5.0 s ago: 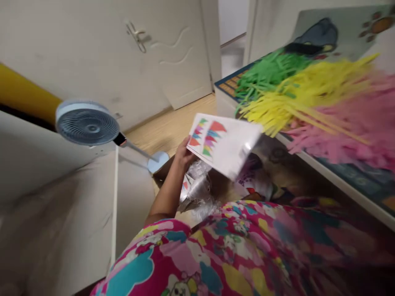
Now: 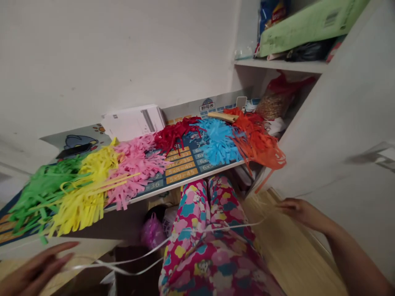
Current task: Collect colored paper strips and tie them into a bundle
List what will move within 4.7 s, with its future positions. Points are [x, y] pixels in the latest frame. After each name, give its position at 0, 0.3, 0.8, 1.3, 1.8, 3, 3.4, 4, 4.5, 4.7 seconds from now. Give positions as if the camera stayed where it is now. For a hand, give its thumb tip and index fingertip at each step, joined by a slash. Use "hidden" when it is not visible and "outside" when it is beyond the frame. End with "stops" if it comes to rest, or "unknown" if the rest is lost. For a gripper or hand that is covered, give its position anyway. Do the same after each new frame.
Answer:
thin white ribbon: [179, 235] [203, 231] hidden hidden hidden hidden hidden hidden hidden hidden
orange fringed tissue paper sheet: [262, 150] [257, 146] [240, 142] [169, 135] [171, 154] [184, 157] [188, 163] [188, 163] [188, 163] [184, 161]
right hand: [279, 205]/[278, 206] [269, 162]/[268, 158] [217, 126]/[220, 130] [184, 122]/[179, 125] [186, 156]/[182, 159] unknown

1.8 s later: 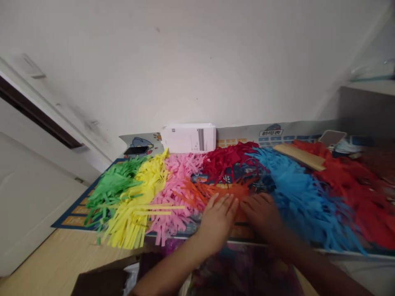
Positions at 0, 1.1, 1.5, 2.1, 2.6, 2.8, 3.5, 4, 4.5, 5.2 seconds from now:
orange fringed tissue paper sheet: [225, 192] [242, 205] [244, 212] [244, 211] [242, 209] [240, 208] [240, 210] [239, 210] [239, 210] [243, 207]
left hand: [233, 222]/[238, 205] [220, 216]/[225, 210] [226, 221]/[231, 218] [230, 219]/[232, 219] [229, 209]/[229, 210] [229, 211]/[232, 215] [230, 209]/[228, 211] [228, 206]/[225, 210] [229, 205]/[227, 203] [234, 217]/[236, 214]

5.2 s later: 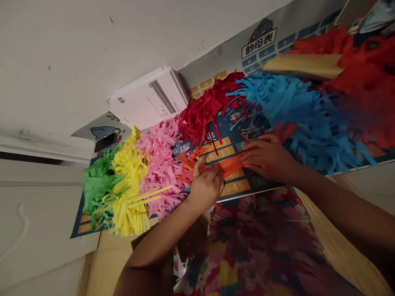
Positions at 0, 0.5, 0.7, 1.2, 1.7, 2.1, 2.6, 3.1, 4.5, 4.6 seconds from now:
left hand: [224, 179]/[226, 175] [219, 180]/[225, 177] [217, 182]/[221, 179] [213, 173]/[214, 175] [214, 171]/[213, 175] [223, 177]/[223, 175] [218, 178]/[220, 176] [221, 177]/[225, 173] [230, 173]/[225, 173] [229, 170]/[225, 171]
right hand: [243, 162]/[244, 165] [240, 172]/[235, 174] [241, 168]/[240, 172] [235, 161]/[243, 164] [234, 158]/[243, 162] [234, 165]/[236, 169] [236, 168]/[236, 171] [246, 163]/[244, 168] [234, 167]/[239, 169] [232, 166]/[237, 167]

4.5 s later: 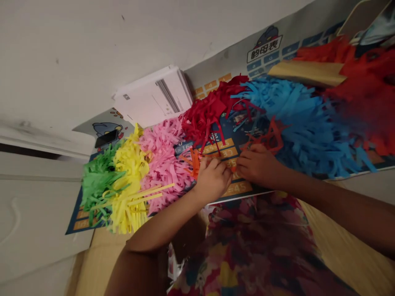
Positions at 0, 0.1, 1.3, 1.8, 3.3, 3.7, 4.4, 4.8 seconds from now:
orange fringed tissue paper sheet: [234, 169] [234, 167] [235, 173] [233, 170] [238, 196] [224, 197] [224, 191] [215, 209]
left hand: [233, 174]/[228, 173] [232, 171]/[227, 171] [221, 177]/[221, 179] [226, 181]/[229, 179] [238, 190]/[241, 186] [218, 181]/[225, 180] [226, 182]/[228, 186] [215, 178]/[217, 180]
right hand: [237, 167]/[242, 170] [235, 166]/[240, 168] [250, 166]/[253, 171] [245, 170]/[241, 172] [236, 184]/[242, 181] [225, 177]/[232, 174] [232, 173]/[234, 181] [240, 130]/[241, 129]

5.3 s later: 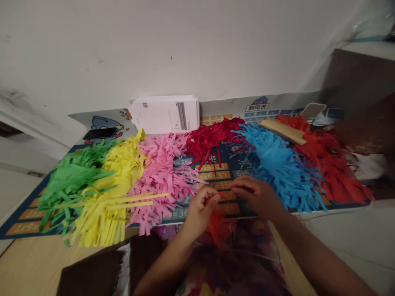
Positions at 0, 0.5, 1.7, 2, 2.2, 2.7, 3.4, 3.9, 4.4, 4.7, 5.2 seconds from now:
thin white ribbon: hidden [256, 254] [256, 254] [256, 254] [256, 254] [256, 254] [276, 259] [287, 244] [356, 284] outside [276, 234]
orange fringed tissue paper sheet: [217, 224] [221, 212] [230, 217] [233, 220] [228, 211] [230, 213] [267, 249] [259, 257] [239, 252] [244, 252] [267, 266]
left hand: [219, 196]/[218, 200] [232, 206]/[235, 208] [243, 219]/[242, 214] [249, 220]/[247, 218] [249, 219]/[251, 218] [255, 223]/[257, 222] [275, 242]/[276, 245] [284, 253]/[280, 255] [248, 237]/[248, 243] [249, 241]/[251, 249] [270, 232]/[260, 226]
right hand: [233, 184]/[228, 184] [240, 205]/[239, 198] [247, 214]/[243, 216] [252, 216]/[248, 220] [256, 216]/[251, 219] [260, 221]/[256, 223] [293, 239]/[297, 254] [288, 245]/[285, 250] outside outside [287, 246]/[283, 249]

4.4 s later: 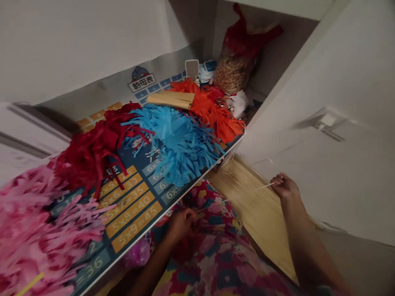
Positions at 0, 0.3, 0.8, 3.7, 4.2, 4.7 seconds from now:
thin white ribbon: [256, 190] [279, 190] [178, 223] hidden hidden [51, 220]
orange fringed tissue paper sheet: [190, 234] [193, 231] [179, 260] hidden hidden hidden
blue fringed tissue paper sheet: [176, 141] [176, 141] [176, 141] [176, 141] [157, 168] [138, 196]
left hand: [194, 214]/[195, 219] [195, 218]/[198, 224] [170, 228]/[173, 219] [187, 239]/[192, 233] unknown
right hand: [281, 167]/[281, 174] [293, 164]/[296, 171] [191, 224]/[191, 228] unknown

